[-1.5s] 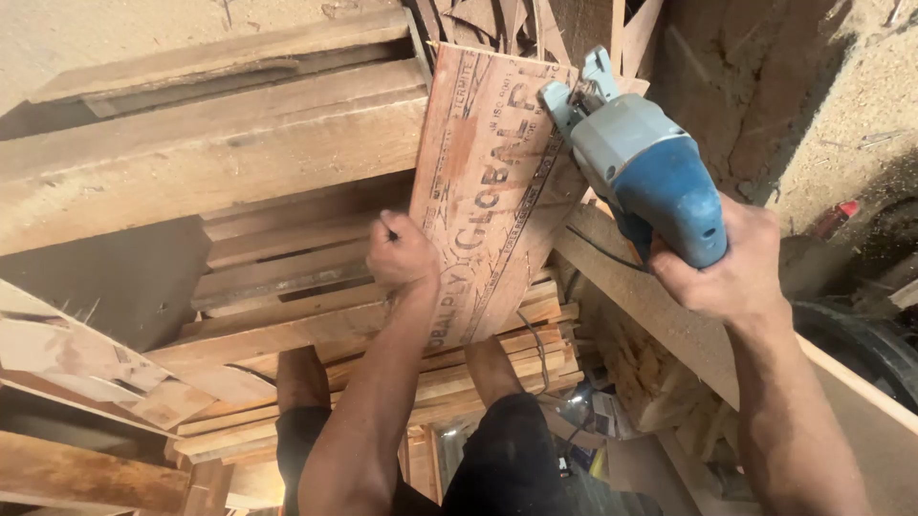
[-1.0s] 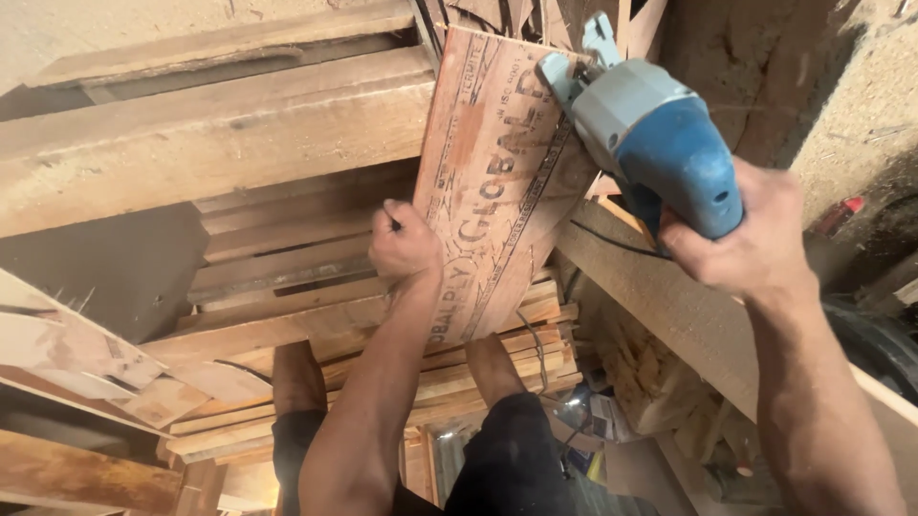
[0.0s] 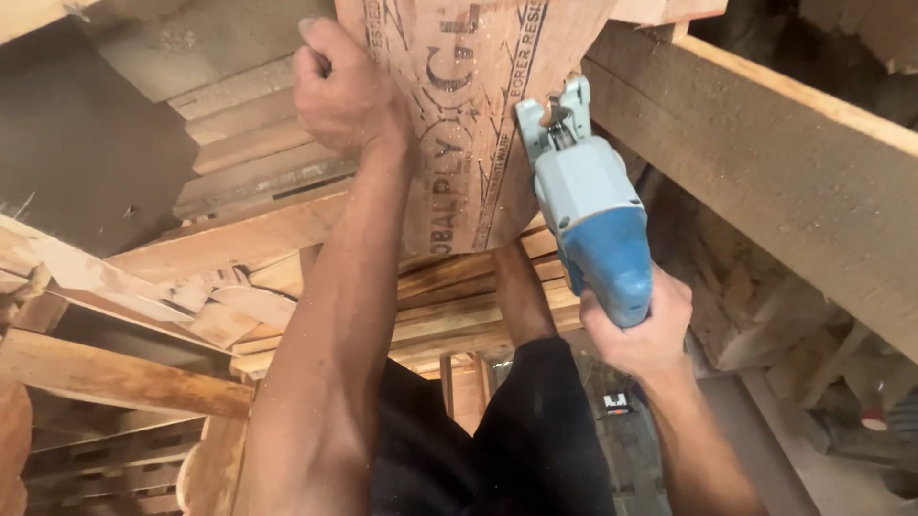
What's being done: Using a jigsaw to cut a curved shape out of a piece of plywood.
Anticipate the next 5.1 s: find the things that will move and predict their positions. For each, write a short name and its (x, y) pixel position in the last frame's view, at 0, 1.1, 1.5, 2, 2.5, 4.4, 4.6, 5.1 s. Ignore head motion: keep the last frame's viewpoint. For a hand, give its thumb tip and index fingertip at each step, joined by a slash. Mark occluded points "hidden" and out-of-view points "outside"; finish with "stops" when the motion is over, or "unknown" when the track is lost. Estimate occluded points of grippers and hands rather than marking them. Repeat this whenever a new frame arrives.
blue and grey jigsaw: (591, 208) (591, 197) (580, 196) (580, 199) (620, 301) hidden (486, 358) (494, 344)
printed plywood board: (466, 72) (474, 76) (480, 71) (475, 73) (513, 27) hidden hidden outside
printed plywood board: hidden hidden hidden hidden hidden (17, 260) outside (335, 134)
left hand: (310, 17)/(348, 58) (315, 24)/(351, 64) (320, 23)/(356, 56) (318, 27)/(354, 59) (427, 15)/(403, 34) (69, 318)/(81, 323) outside (251, 85)/(220, 78)
right hand: (593, 293)/(598, 273) (600, 284)/(607, 256) (591, 290)/(603, 259) (590, 294)/(598, 265) (596, 320)/(604, 290) unknown

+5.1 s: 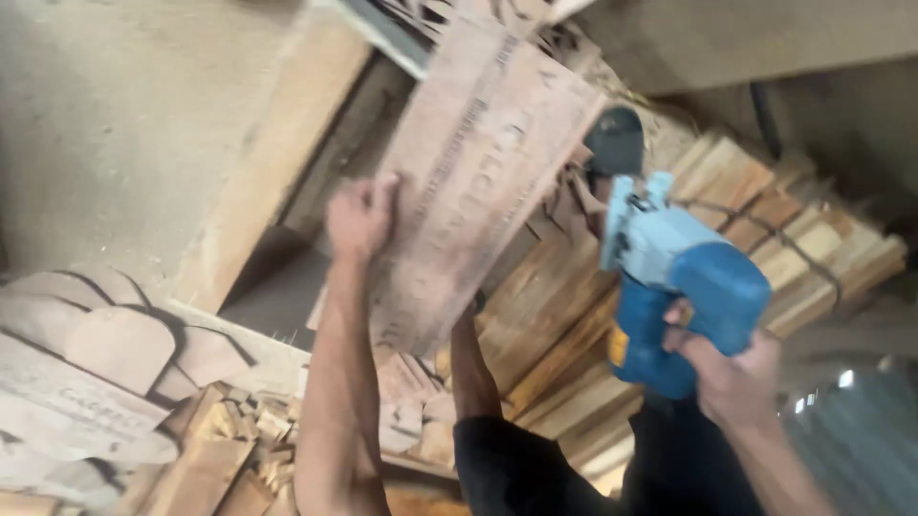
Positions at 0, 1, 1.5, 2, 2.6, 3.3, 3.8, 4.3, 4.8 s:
blue and grey jigsaw: (681, 284) (626, 160) (641, 146) (661, 113) (614, 165) (625, 149) (641, 139) (655, 98) (663, 71)
printed plywood board: (459, 186) (504, 109) (505, 106) (507, 97) (509, 94) (501, 97) (500, 101) (498, 93) (491, 94)
left hand: (395, 180)/(382, 191) (520, 161)/(430, 67) (511, 160)/(434, 65) (507, 152)/(435, 55) (508, 151)/(441, 49) (503, 157)/(434, 59) (498, 161)/(432, 64) (498, 149)/(433, 53) (506, 150)/(436, 55)
right hand: (682, 332)/(683, 306) (604, 203)/(614, 187) (619, 199)/(632, 175) (653, 177)/(660, 160) (594, 215)/(611, 191) (604, 203)/(619, 179) (628, 201)/(636, 176) (653, 162)/(659, 142) (674, 143)/(678, 124)

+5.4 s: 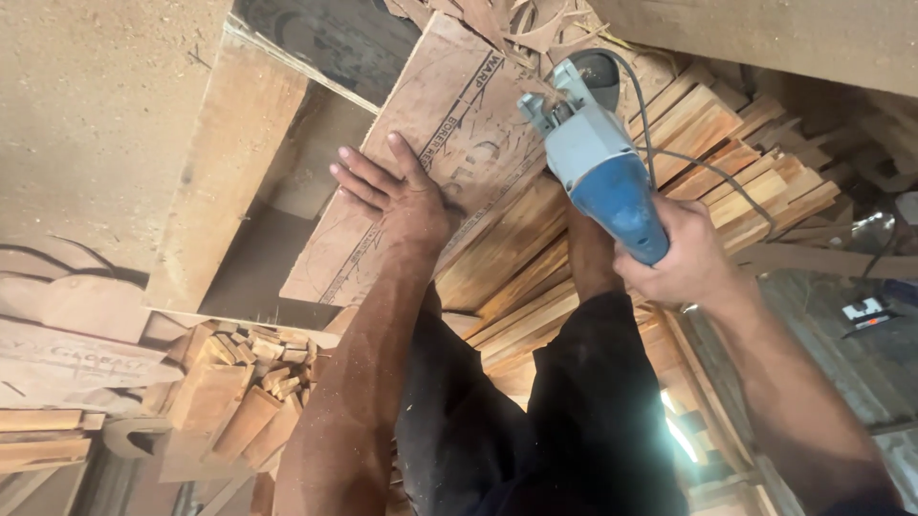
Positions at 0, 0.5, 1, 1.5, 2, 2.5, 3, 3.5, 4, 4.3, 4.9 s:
blue and grey jigsaw: (597, 161) (590, 156) (575, 146) (578, 152) (660, 216) (675, 267) (579, 280) (588, 261) (599, 251) (607, 241) (610, 215)
printed plywood board: (445, 161) (438, 162) (438, 166) (437, 177) (406, 185) (322, 198) (337, 140) (335, 129) (329, 130) (333, 136) (340, 142)
left hand: (465, 206)/(384, 137) (459, 201)/(387, 137) (456, 202)/(393, 137) (456, 204)/(407, 137) (380, 219)/(302, 195) (323, 131)/(277, 91) (354, 161)/(361, 166) (362, 161)/(365, 181) (355, 166)/(357, 186) (358, 171)/(351, 187) (361, 171)/(367, 188)
right hand: (622, 246)/(630, 224) (626, 241)/(629, 219) (616, 233)/(614, 209) (616, 237)/(618, 215) (657, 261)/(654, 221) (668, 312)/(665, 288) (568, 324)/(572, 308) (568, 312)/(579, 297) (588, 306)/(589, 291) (598, 299)/(601, 283) (619, 282)/(620, 270)

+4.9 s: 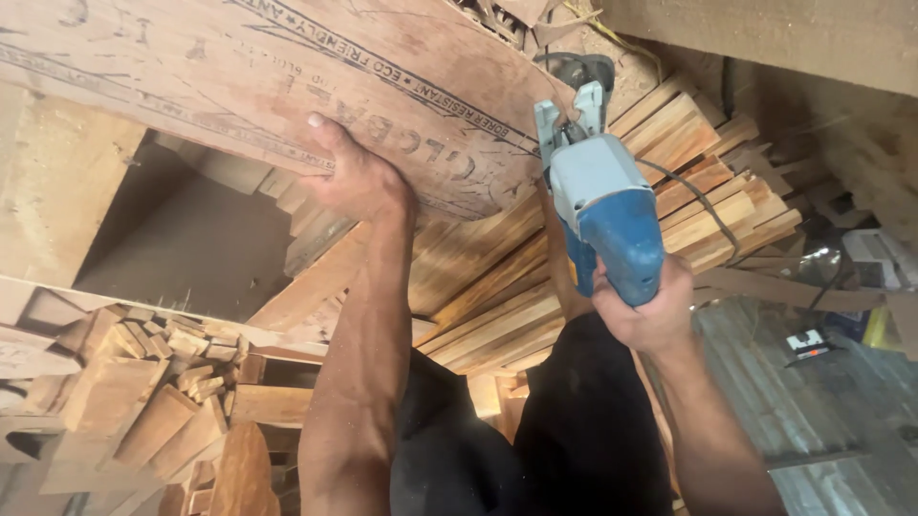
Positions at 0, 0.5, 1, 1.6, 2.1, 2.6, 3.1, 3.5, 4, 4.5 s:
blue and grey jigsaw: (600, 198) (601, 186) (584, 254) (600, 225) (598, 213) (593, 200) (586, 198) (556, 263) (557, 248) (548, 234)
printed plywood board: (294, 79) (324, 88) (343, 102) (351, 103) (350, 103) (353, 96) (363, 107) (419, 116) (421, 112) (410, 108)
left hand: (316, 115)/(322, 144) (321, 115)/(317, 144) (317, 116)/(308, 132) (319, 123)/(301, 132) (323, 121)/(311, 133) (324, 119)/(312, 136) (323, 124)/(305, 134) (364, 94)/(318, 105) (371, 89)/(323, 112) (363, 94)/(319, 115)
right hand: (602, 274)/(604, 261) (614, 284)/(615, 271) (570, 314)/(576, 291) (606, 304)/(607, 289) (606, 294)/(608, 283) (607, 287)/(613, 271) (603, 288)/(606, 268) (548, 321)/(551, 304) (548, 316)/(548, 302) (547, 305)/(547, 290)

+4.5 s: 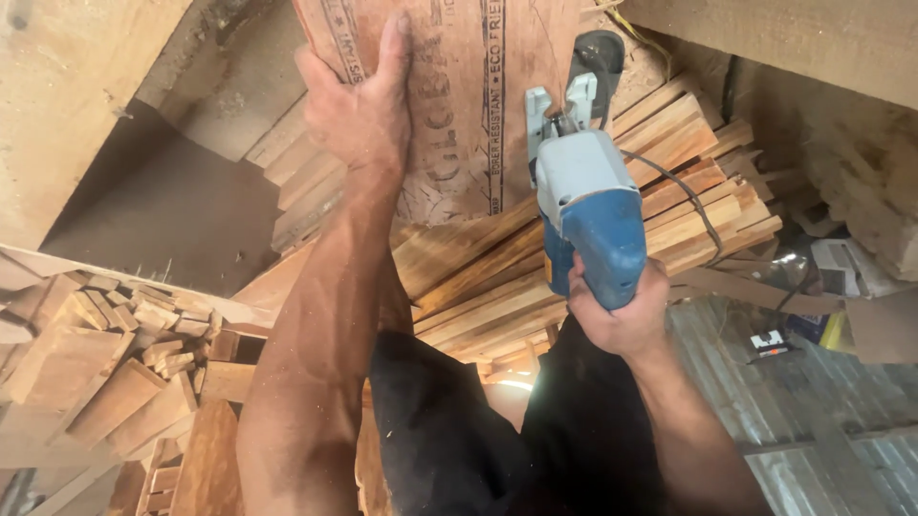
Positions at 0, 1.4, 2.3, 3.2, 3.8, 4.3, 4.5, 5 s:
blue and grey jigsaw: (585, 201) (583, 105) (579, 71) (529, 48) outside outside outside outside
printed plywood board: (445, 50) outside outside outside outside outside outside outside
left hand: (398, 23)/(340, 48) (403, 25)/(350, 56) (411, 14)/(350, 44) (401, 20)/(348, 49) (410, 32)/(354, 61) (411, 30)/(355, 56) (410, 22)/(361, 55) (421, 20)/(371, 54)
right hand: (577, 278)/(579, 261) (599, 209)/(603, 190) (587, 183)/(594, 165) (513, 122)/(523, 101) (550, 72)/(565, 34) (587, 23)/outside (604, 3)/outside outside

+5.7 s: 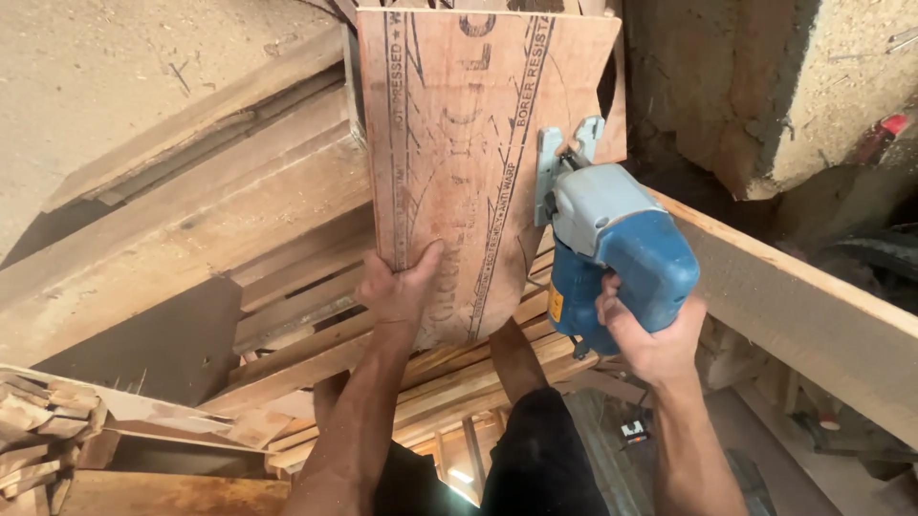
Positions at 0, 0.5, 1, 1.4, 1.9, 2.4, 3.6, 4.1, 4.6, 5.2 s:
blue and grey jigsaw: (614, 236) (621, 230) (632, 205) (632, 192) (628, 169) (628, 147) (559, 124) (639, 337) hidden hidden
printed plywood board: (470, 165) (477, 170) (484, 173) (482, 175) (486, 179) (485, 181) (459, 217) (402, 185) hidden hidden
left hand: (439, 246)/(392, 257) (443, 250)/(398, 261) (451, 253)/(405, 267) (452, 254)/(407, 268) (456, 256)/(407, 272) (454, 257)/(407, 272) (443, 245)/(402, 257) (378, 237)/(383, 239) (118, 335)/(152, 292) (280, 326)/(238, 328)
right hand: (610, 301)/(612, 285) (622, 290)/(623, 274) (637, 273)/(639, 258) (643, 260)/(648, 233) (647, 243)/(650, 219) (659, 228)/(659, 201) (593, 240)/(608, 202) (668, 390)/(669, 363) unknown

